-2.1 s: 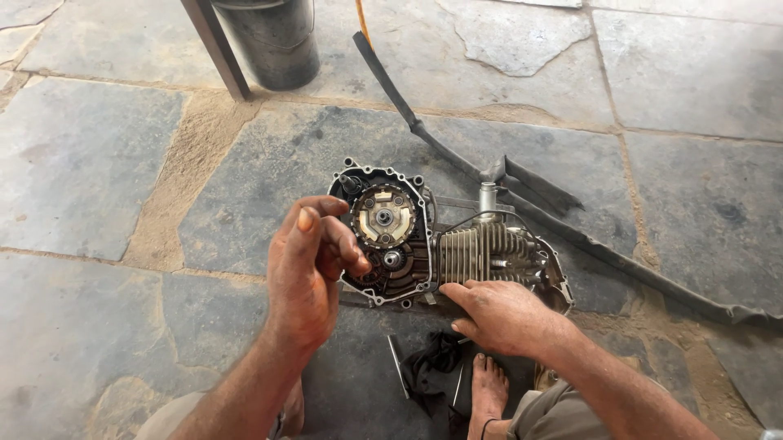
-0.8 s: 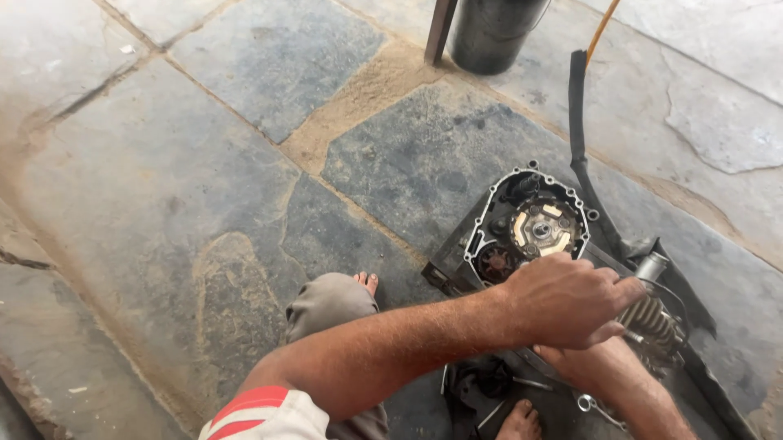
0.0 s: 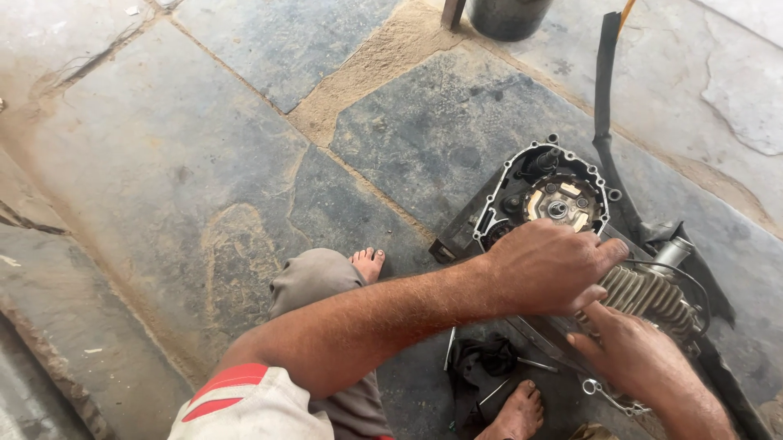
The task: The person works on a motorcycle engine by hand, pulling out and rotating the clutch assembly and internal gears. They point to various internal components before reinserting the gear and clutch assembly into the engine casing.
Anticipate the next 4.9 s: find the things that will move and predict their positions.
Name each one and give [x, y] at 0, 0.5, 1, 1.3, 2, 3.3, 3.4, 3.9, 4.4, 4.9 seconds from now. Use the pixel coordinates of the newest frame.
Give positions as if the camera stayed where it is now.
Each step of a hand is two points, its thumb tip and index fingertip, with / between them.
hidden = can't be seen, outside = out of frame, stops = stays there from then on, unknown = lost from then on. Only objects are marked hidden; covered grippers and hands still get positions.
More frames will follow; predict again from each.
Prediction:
round metal clutch assembly: [559, 209] [559, 209] [546, 220] [545, 224] [544, 229] [550, 229] [551, 230] [548, 229] stops
left hand: [600, 300]/[610, 249] [528, 201]/[516, 177] [536, 217]/[513, 196] [553, 205]/[524, 203] [567, 200]/[525, 208] [570, 219]/[536, 223] [570, 220]/[535, 225] [570, 216]/[533, 217] [538, 207]/[507, 196] [510, 215]/[484, 195]
right hand: [573, 342]/[585, 320] [578, 322]/[590, 291] [580, 230]/[587, 243] [567, 230]/[581, 243] [573, 239]/[590, 231] [587, 236]/[587, 239] [586, 236]/[588, 239] [581, 231]/[586, 232] [588, 226]/[603, 225] [581, 231]/[583, 234]

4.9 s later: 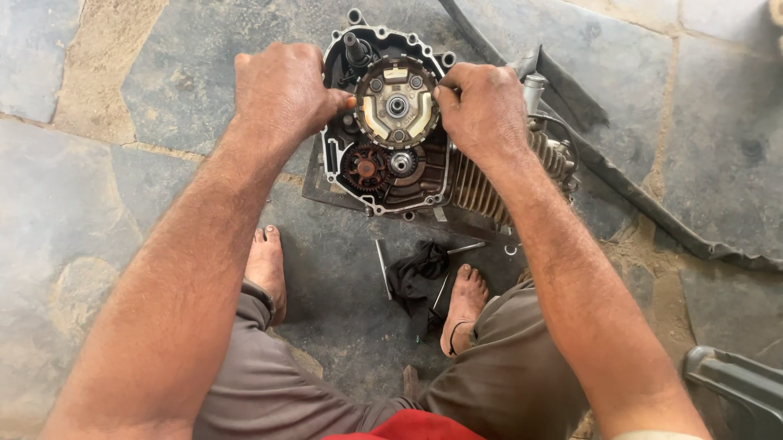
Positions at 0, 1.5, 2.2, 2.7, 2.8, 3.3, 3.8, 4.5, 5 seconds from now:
left hand: [355, 104]/[314, 91] [358, 105]/[338, 96] [357, 99]/[344, 103] [366, 103]/[338, 105] [368, 100]/[340, 103] [367, 102]/[336, 102] [367, 103]/[339, 103] [345, 87]/[334, 100] [339, 106]/[332, 106]
right hand: [440, 89]/[446, 91] [439, 93]/[443, 96] [436, 93]/[440, 98] [427, 104]/[449, 110] [426, 104]/[447, 113] [426, 100]/[447, 110] [422, 105]/[445, 117] [430, 112]/[445, 133] [428, 99]/[443, 121]

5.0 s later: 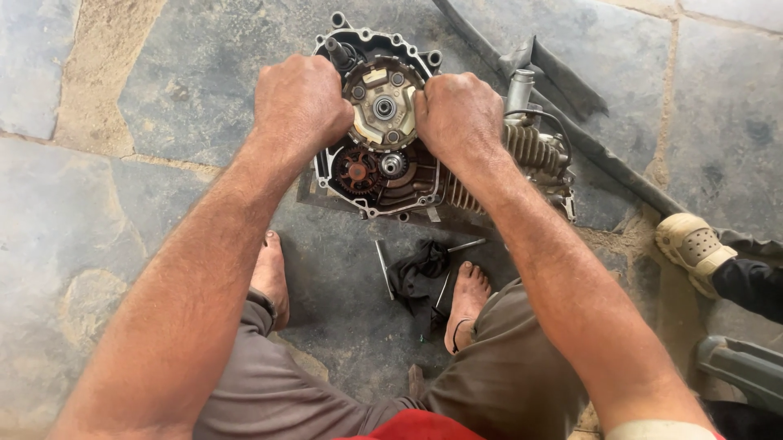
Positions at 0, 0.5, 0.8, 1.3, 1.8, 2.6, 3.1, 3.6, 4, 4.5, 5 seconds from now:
left hand: [329, 104]/[322, 105] [338, 109]/[325, 113] [336, 111]/[326, 113] [354, 98]/[325, 105] [327, 96]/[324, 103] [329, 103]/[319, 102] [349, 90]/[306, 94] [345, 110]/[305, 103] [344, 106]/[305, 100] [350, 99]/[320, 97] [347, 94]/[321, 94]
right hand: [416, 93]/[432, 113] [413, 88]/[432, 112] [413, 89]/[432, 112] [404, 99]/[436, 119] [414, 106]/[430, 123] [411, 101]/[428, 122] [414, 75]/[444, 107] [416, 80]/[437, 97] [414, 78]/[434, 92] [401, 96]/[428, 100] [400, 96]/[426, 102]

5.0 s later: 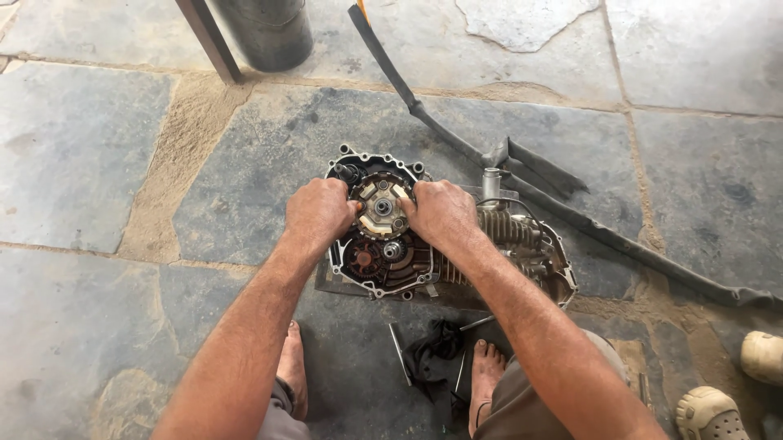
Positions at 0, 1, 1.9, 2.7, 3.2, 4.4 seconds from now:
right hand: [399, 203]/[420, 206] [400, 200]/[420, 199] [395, 203]/[419, 203] [392, 207]/[421, 209] [395, 211]/[422, 209] [398, 214]/[426, 223]

